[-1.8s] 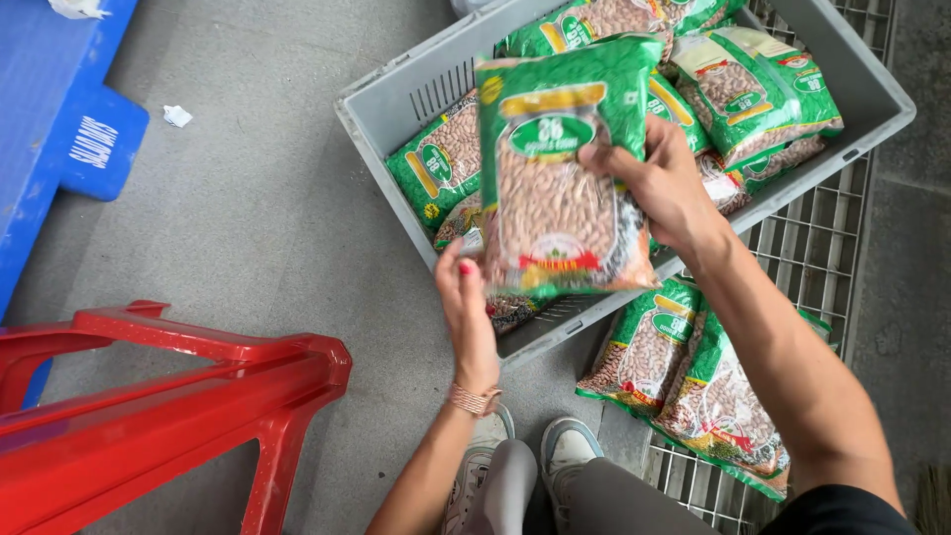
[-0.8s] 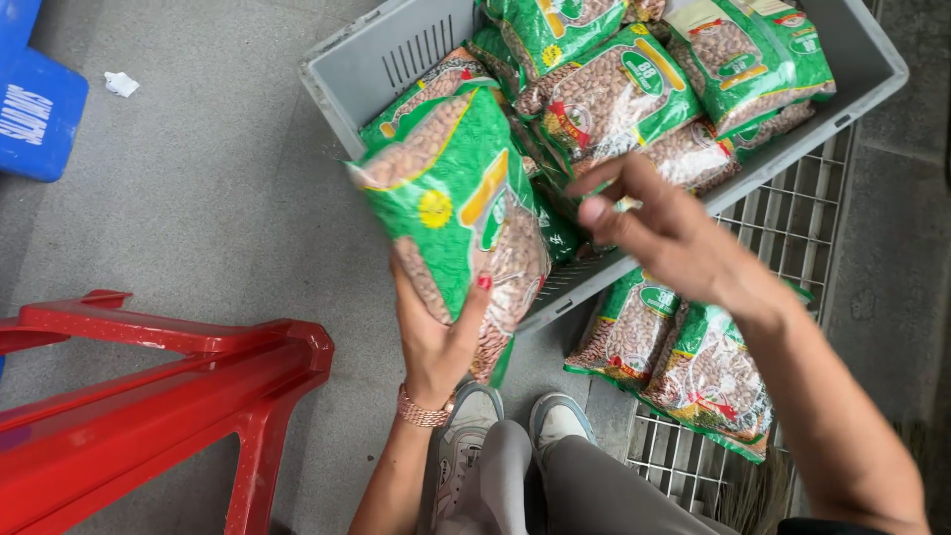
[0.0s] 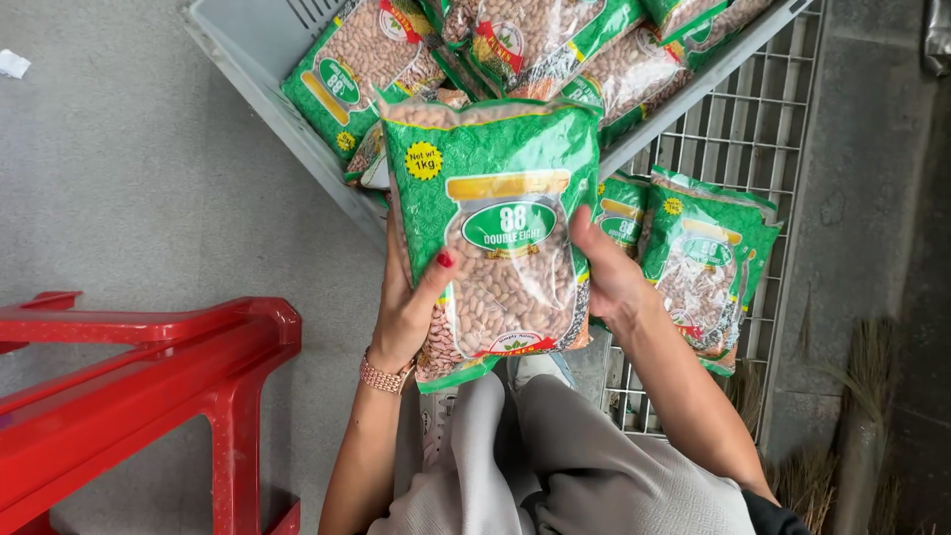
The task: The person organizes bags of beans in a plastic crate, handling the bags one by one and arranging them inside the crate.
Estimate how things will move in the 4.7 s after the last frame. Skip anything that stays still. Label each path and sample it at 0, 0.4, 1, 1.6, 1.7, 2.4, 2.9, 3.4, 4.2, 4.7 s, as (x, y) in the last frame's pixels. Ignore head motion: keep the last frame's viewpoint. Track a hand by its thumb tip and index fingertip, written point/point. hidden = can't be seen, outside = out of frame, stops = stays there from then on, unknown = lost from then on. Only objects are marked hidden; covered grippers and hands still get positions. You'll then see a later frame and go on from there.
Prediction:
green bag of beans: (498, 238) (495, 237) (551, 179) (541, 187) (544, 207) (514, 279) (572, 283) (672, 277) (680, 223) (664, 230)
green bag of beans: (698, 275) (698, 275) (698, 275) (698, 275) (698, 275) (698, 275) (698, 275) (698, 275) (698, 275) (748, 267)
left hand: (451, 257)/(404, 179) (445, 250)/(412, 186) (626, 316)/(569, 204) (625, 289)/(603, 199) (571, 271)/(512, 180) (414, 241)/(492, 207) (491, 260)/(535, 237) (603, 302)/(596, 214) (609, 315)/(592, 245) (613, 305)/(586, 227)
right hand: (588, 210)/(526, 200) (556, 211)/(527, 191) (618, 201)/(538, 173) (587, 217)/(538, 171) (580, 224)/(536, 171) (501, 240)/(511, 165) (600, 317)/(565, 287) (688, 308)/(662, 285) (708, 267)/(745, 242) (705, 266)/(737, 258)

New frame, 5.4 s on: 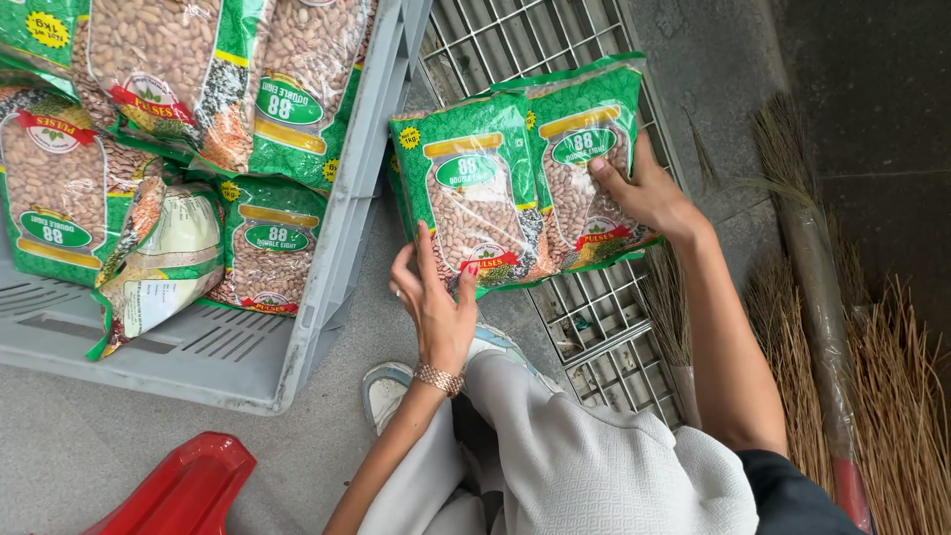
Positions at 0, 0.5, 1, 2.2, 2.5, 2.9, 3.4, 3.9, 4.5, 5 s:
green bag of beans: (591, 171) (523, 212) stops
green bag of beans: (159, 260) (159, 260) (159, 260) (159, 260) (159, 260) (159, 260) (159, 260) (170, 225) (143, 239) (35, 263)
left hand: (474, 271)/(420, 224) (505, 228)/(480, 167) (510, 237)/(473, 169) outside outside (232, 253)/(145, 170) (241, 272)/(136, 172) (204, 250)/(152, 198) (178, 251)/(128, 214) (126, 277)/(18, 218)
right hand: (594, 161)/(616, 121) (537, 167)/(560, 108) (535, 160)/(560, 101) (110, 62)/(71, 0) outside (158, 148)/(165, 133) (172, 121)/(172, 114) (165, 119)/(162, 115) (168, 123)/(175, 116) (156, 151)/(192, 161)

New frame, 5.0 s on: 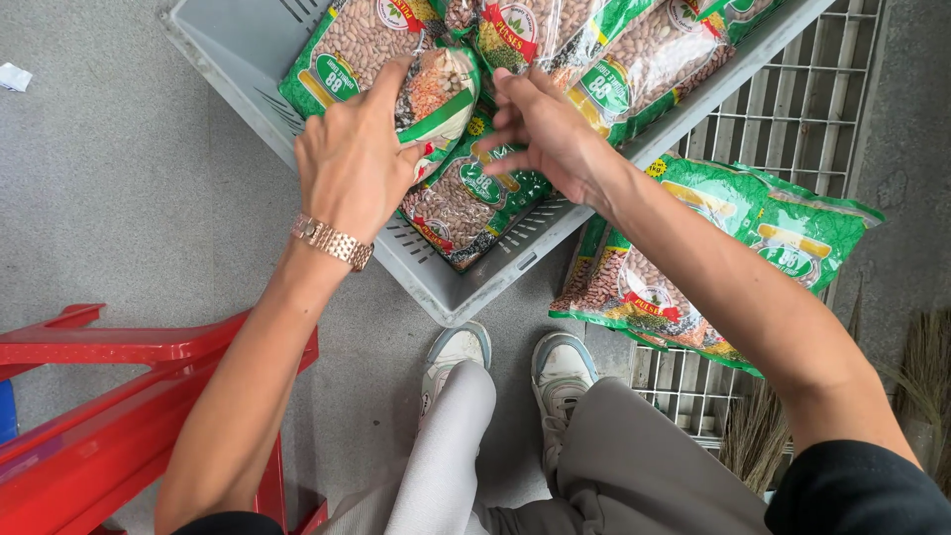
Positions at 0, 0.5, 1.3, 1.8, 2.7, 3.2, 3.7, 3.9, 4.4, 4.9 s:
green bag of beans: (423, 107) (505, 139) (586, 126) (543, 130) (532, 205) (554, 206) (548, 214) (516, 247) (206, 209) (261, 236)
left hand: (419, 151)/(402, 66) (499, 180)/(552, 128) (522, 200)/(507, 120) (523, 200)/(467, 99) (514, 250)/(469, 133) (510, 282)/(463, 148) (488, 268)/(491, 222) (463, 266)/(462, 221) (210, 213)/(204, 133) (209, 245)/(235, 222)
right hand: (498, 72)/(495, 92) (554, 9)/(484, 68) (719, 45)/(721, 61) (700, 42)/outside outside/(632, 7) outside/(715, 17) outside/(718, 41) outside/(718, 41) (667, 50)/(651, 49) (599, 64)/(616, 71)

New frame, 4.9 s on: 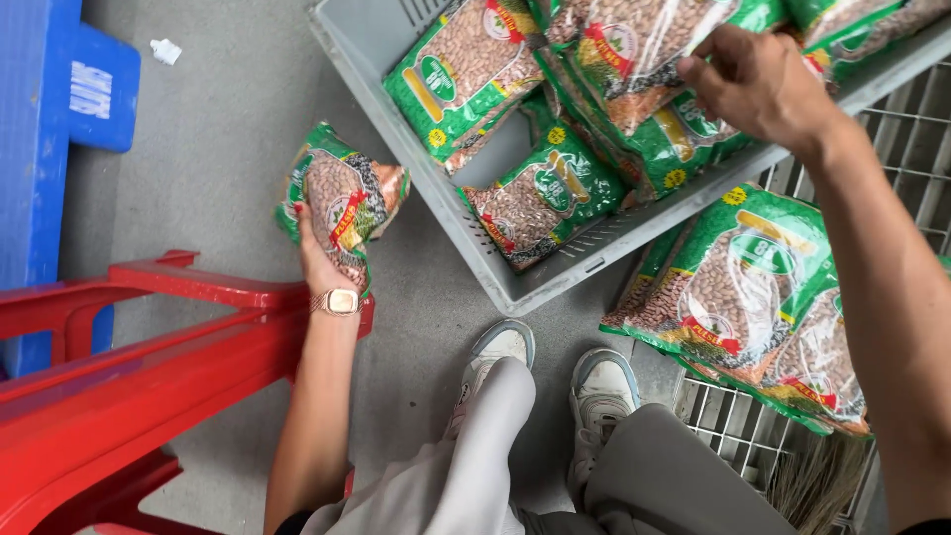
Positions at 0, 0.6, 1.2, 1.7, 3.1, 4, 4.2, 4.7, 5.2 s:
green bag of beans: (342, 201) (363, 220) (361, 203) (386, 212) stops
green bag of beans: (464, 71) (464, 71) (464, 71) (464, 71) (464, 71) (481, 69) (482, 72) (512, 57) (525, 78)
left hand: (297, 203)/(320, 189) (338, 225)/(324, 220) (414, 211)/(368, 183) (295, 141)/(295, 92) (476, 139)/(454, 9) (473, 121)/(453, 40) (476, 113)/(455, 38) (488, 79)/(461, 16) (520, 123)/(478, 57)
right hand: (682, 66)/(698, 77) (659, 95)/(693, 90) (687, 88)/(712, 96) (670, 93)/(700, 93) (666, 94)/(692, 93) (658, 89)/(681, 84) (657, 96)/(683, 91) (647, 104)/(661, 112) (593, 77)/(544, 90)

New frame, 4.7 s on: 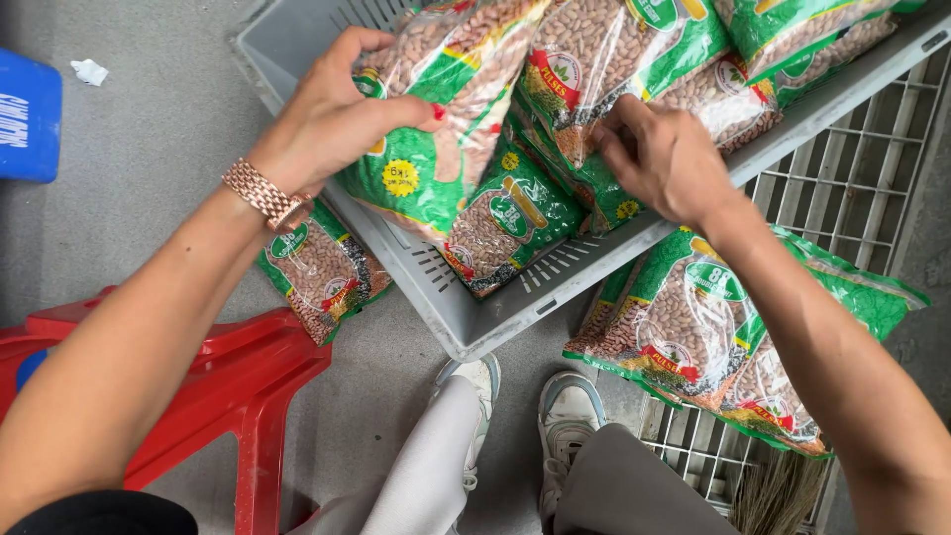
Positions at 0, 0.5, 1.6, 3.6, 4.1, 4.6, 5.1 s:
green bag of beans: (438, 111) (461, 143) (502, 192) (603, 169) (502, 175) (192, 208) (226, 242)
left hand: (426, 118)/(396, 47) (459, 168)/(415, 93) (472, 206)/(496, 205) (315, 273)/(455, 214) (414, 273)/(427, 252) (162, 244)/(198, 229) (211, 265)/(238, 256)
right hand: (597, 135)/(612, 141) (529, 127)/(486, 128) (543, 143)/(513, 167) unknown

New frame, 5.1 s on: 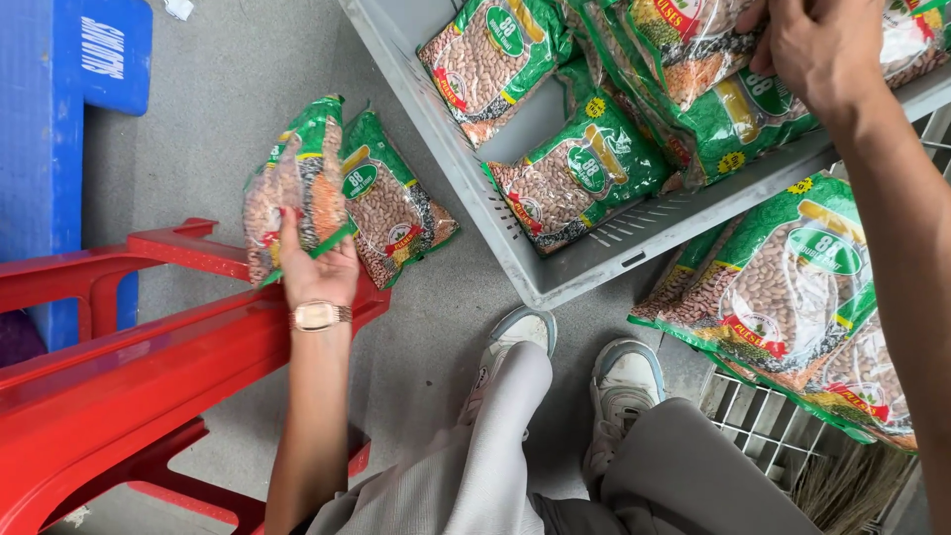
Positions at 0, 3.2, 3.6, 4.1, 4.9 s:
green bag of beans: (297, 190) (388, 194) stops
green bag of beans: (576, 175) (592, 175) (635, 146) (600, 96) (627, 176)
left hand: (285, 210)/(309, 204) (596, 194)/(595, 147) (609, 178)/(596, 112) (538, 85)/(531, 51) (520, 55)/(551, 52)
right hand: outside/(748, 20) outside/(771, 23) outside/(782, 5) (747, 31)/(686, 36) (640, 276)/(644, 156)

